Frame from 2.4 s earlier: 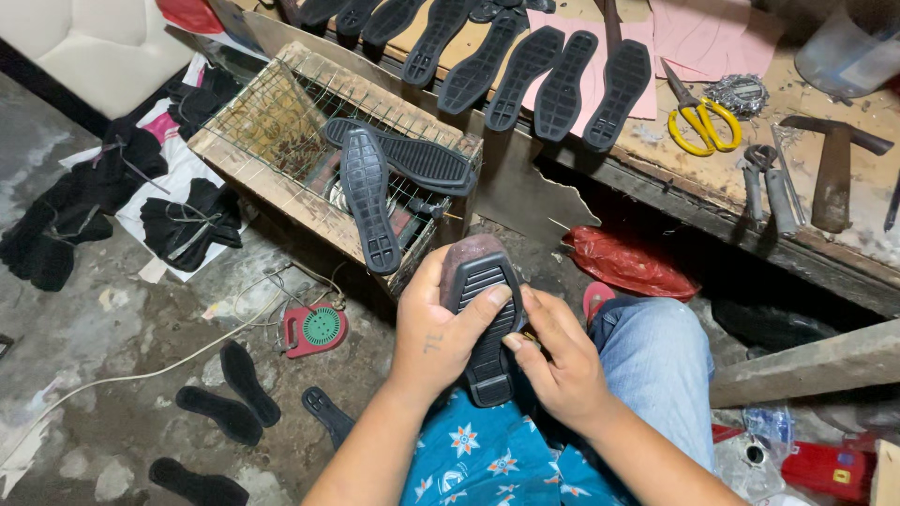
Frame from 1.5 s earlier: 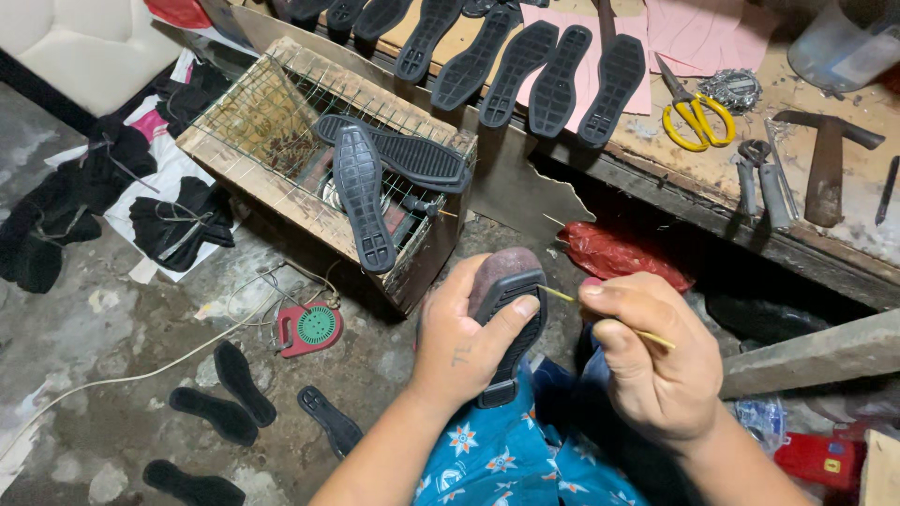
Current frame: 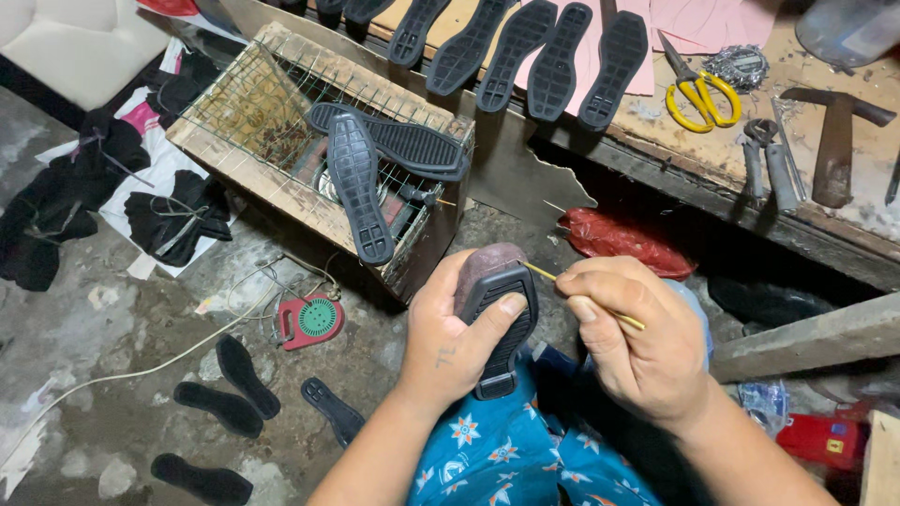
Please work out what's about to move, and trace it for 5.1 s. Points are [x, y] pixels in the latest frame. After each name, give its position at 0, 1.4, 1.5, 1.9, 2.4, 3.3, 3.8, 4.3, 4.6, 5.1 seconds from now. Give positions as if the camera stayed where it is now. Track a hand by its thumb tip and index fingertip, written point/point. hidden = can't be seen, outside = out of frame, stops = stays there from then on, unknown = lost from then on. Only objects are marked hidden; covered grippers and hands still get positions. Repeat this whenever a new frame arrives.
brown shoe upper on a last: [487, 267] [476, 265] [469, 265] [470, 275] [470, 283] [465, 299] [464, 300] [484, 298] [545, 262] [633, 321]
black ribbed rubber sole: [502, 332] [484, 319] [477, 318] [467, 316] [462, 321] [443, 319] [438, 319] [459, 311] [534, 330] [631, 296]
thin yellow stick: [582, 295] [523, 292] [522, 298] [515, 310] [509, 318] [495, 338] [492, 344] hidden hidden hidden
left hand: [519, 303]/[500, 261] [477, 288]/[461, 255] [470, 285]/[453, 253] [452, 287]/[438, 259] [440, 289]/[426, 260] [413, 288]/[406, 263] [407, 284]/[402, 259] [438, 263]/[434, 236] [558, 302]/[548, 258] [626, 345]/[600, 253]
right hand: [579, 299]/[574, 284] [532, 336]/[532, 307] [531, 343]/[531, 315] [524, 354]/[524, 323] [521, 363]/[518, 334] [509, 383]/[503, 355] [506, 387]/[500, 363] [580, 330]/[564, 319] [590, 308]/[598, 242] [672, 270]/[673, 266]

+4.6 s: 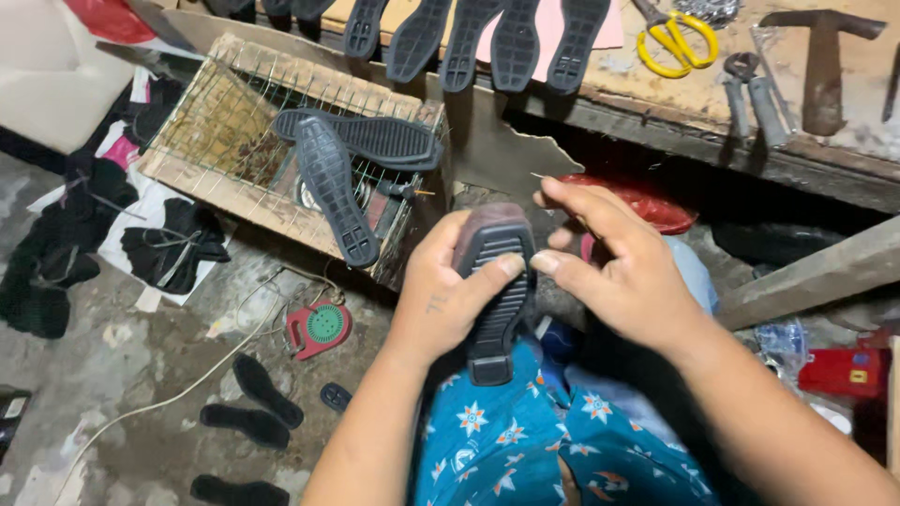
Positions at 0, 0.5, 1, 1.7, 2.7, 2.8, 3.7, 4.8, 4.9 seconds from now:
brown shoe upper on a last: [496, 225] [610, 276] [604, 294] [582, 257] [578, 277] [576, 277] [564, 274] [604, 271] [614, 266]
black ribbed rubber sole: [494, 298] [605, 250] [600, 266] [595, 276] [598, 301] [595, 300] [570, 295] [614, 292] [622, 289]
thin yellow stick: hidden hidden hidden hidden [686, 286] [675, 287] [569, 291] [691, 288] [701, 288]
left hand: [512, 264]/[501, 220] [601, 301]/[564, 209] [558, 308]/[548, 264] [544, 319]/[547, 274] [585, 309]/[543, 262] [580, 308]/[541, 264] [567, 304]/[533, 261] [595, 297]/[564, 256] [597, 298]/[577, 258]
right hand: [548, 266]/[549, 196] [647, 217]/[649, 213] [667, 243]/[671, 262] [666, 265]/[659, 261] [652, 299]/[652, 270] [659, 291]/[663, 260] [586, 305]/[580, 293] [664, 289]/[674, 254] [663, 289]/[667, 258]

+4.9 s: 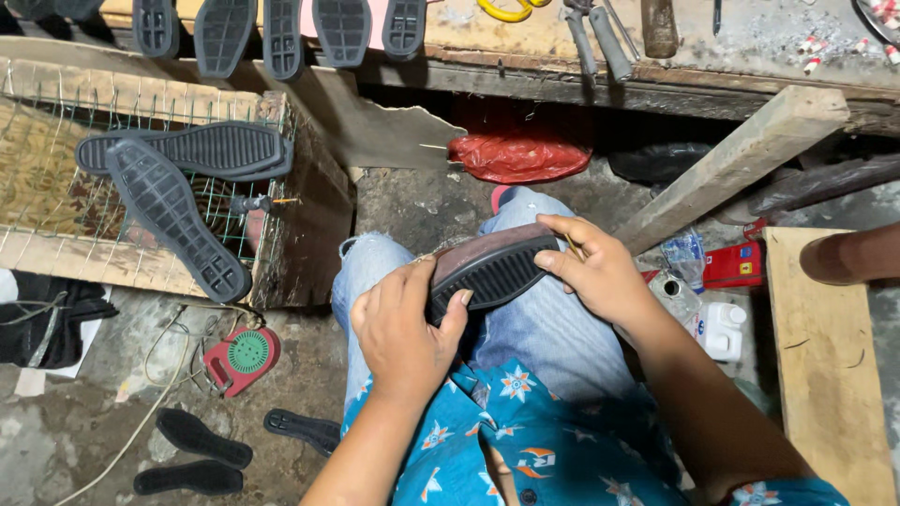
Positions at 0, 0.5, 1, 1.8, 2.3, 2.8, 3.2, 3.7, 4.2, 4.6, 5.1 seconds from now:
brown shoe upper on a last: [478, 252] [471, 249] [470, 246] [475, 248] [462, 257] [398, 306] [353, 334] [362, 333] [364, 337] [362, 337] [346, 327]
black ribbed rubber sole: [492, 275] [475, 275] [473, 271] [478, 274] [466, 282] [397, 335] [360, 356] [366, 358] [367, 361] [366, 361] [353, 352]
thin yellow stick: [575, 249] [563, 251] [523, 262] [556, 258] [526, 288] [492, 322] [494, 368] [423, 382] [438, 377] [443, 379] [433, 377]
left hand: [463, 297]/[427, 259] [514, 272]/[467, 236] [506, 268]/[465, 238] [513, 268]/[468, 241] [500, 278]/[460, 249] [421, 371]/[381, 301] [406, 362]/[369, 317] [408, 360]/[377, 318] [417, 363]/[379, 325] [414, 363]/[376, 325] [396, 352]/[361, 319]
right hand: [538, 260]/[536, 223] [526, 262]/[527, 225] [530, 267]/[520, 255] [560, 264]/[551, 254] [565, 272]/[560, 231] [453, 336]/[443, 285] [511, 331]/[482, 312] [422, 388]/[414, 366] [436, 378]/[430, 363] [439, 382]/[436, 366] [429, 387]/[420, 369]

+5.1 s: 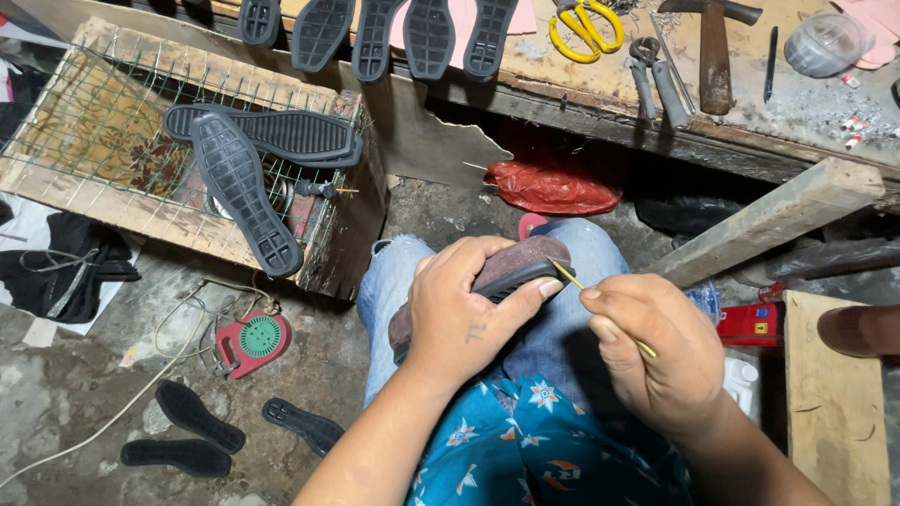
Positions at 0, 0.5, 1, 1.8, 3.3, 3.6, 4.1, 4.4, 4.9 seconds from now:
brown shoe upper on a last: [503, 261] [503, 261] [504, 267] [424, 227] [320, 252] [320, 247] [372, 247] [399, 250] [420, 237]
black ribbed rubber sole: [506, 285] [506, 284] [505, 295] [420, 281] [452, 385] [467, 391] [475, 406] stops
left hand: [552, 288]/[517, 257] [552, 286]/[519, 254] [557, 291]/[520, 257] [453, 249]/[431, 225] [289, 255]/[269, 204] [247, 238]/[241, 199] [299, 225]/[300, 196] [341, 217]/[336, 186] [291, 209]/[341, 164]
right hand: [594, 317]/[593, 296] [595, 310]/[592, 289] [596, 311]/[593, 293] [575, 299]/[552, 275] [536, 395]/[488, 340] [535, 389]/[499, 335] [525, 305]/[487, 273] [505, 309]/[468, 287] [522, 306]/[481, 276]

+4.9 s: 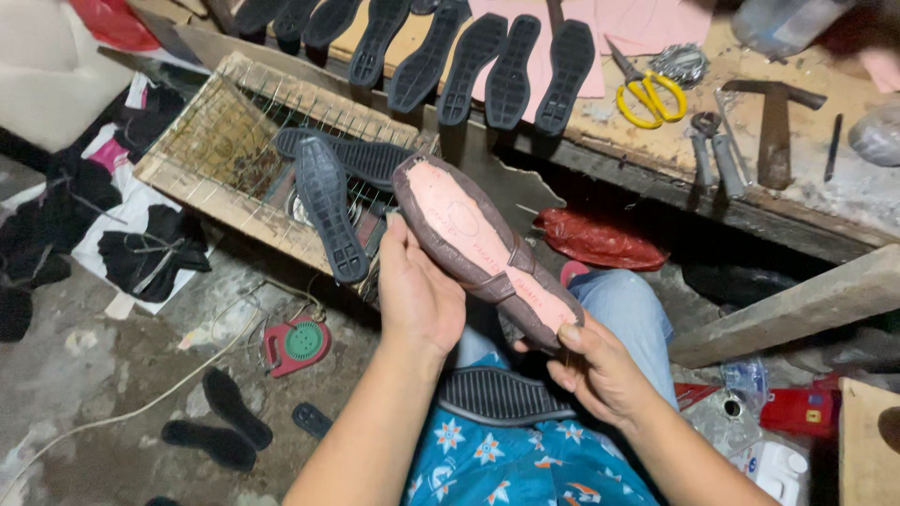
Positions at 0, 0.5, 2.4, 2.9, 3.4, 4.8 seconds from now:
brown shoe upper on a last: [485, 253] [577, 137] hidden hidden hidden hidden
black ribbed rubber sole: [503, 398] [503, 398] hidden hidden hidden [498, 266]
brown shoe upper on a last: hidden outside hidden hidden outside [332, 334]
left hand: [391, 215]/[432, 186] [460, 194]/[487, 204] [452, 148]/[447, 142] [460, 157]/[454, 149] [463, 176]/[457, 170] [278, 317]/[270, 289]
right hand: [565, 324]/[530, 296] [655, 197]/[653, 159] unknown

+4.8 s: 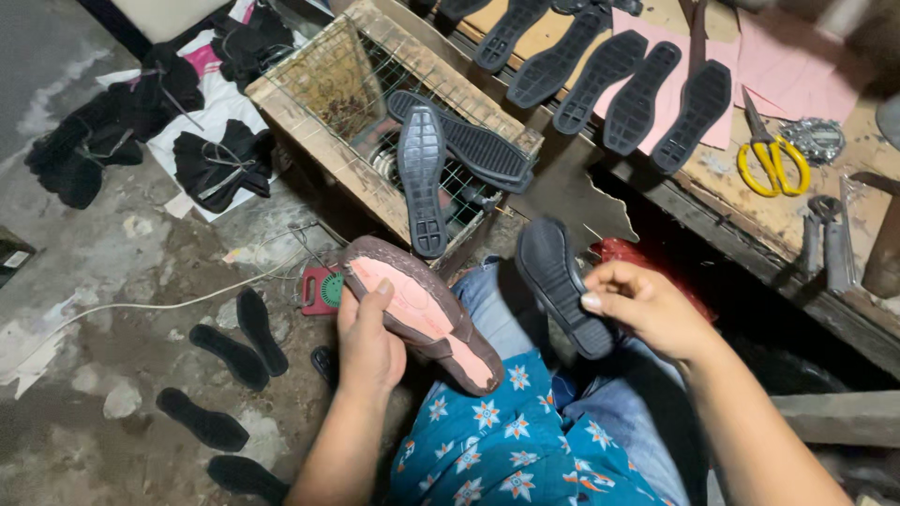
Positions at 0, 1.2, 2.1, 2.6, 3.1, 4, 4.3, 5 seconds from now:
black ribbed rubber sole: [562, 287] [374, 169] stops
black ribbed rubber sole: [423, 179] [427, 163] [524, 302] [523, 312] [515, 304] [510, 304] [511, 306] [459, 268]
brown shoe upper on a last: [422, 313] [387, 299] [500, 300] [519, 302] [506, 297] [515, 328] [516, 333] [478, 303]
left hand: [384, 285]/[378, 256] [341, 286]/[362, 267] [497, 259]/[520, 224] [509, 254]/[544, 234] [490, 248]/[528, 232] [541, 290]/[533, 238] [544, 289]/[533, 239] [456, 225]/[458, 214]
right hand: [589, 303]/[586, 295] [372, 219]/[400, 177] [555, 350]/[535, 343] [564, 360]/[548, 353] [557, 355]/[542, 342] [558, 353]/[544, 342] [556, 350]/[542, 341] [532, 386]/[552, 324]

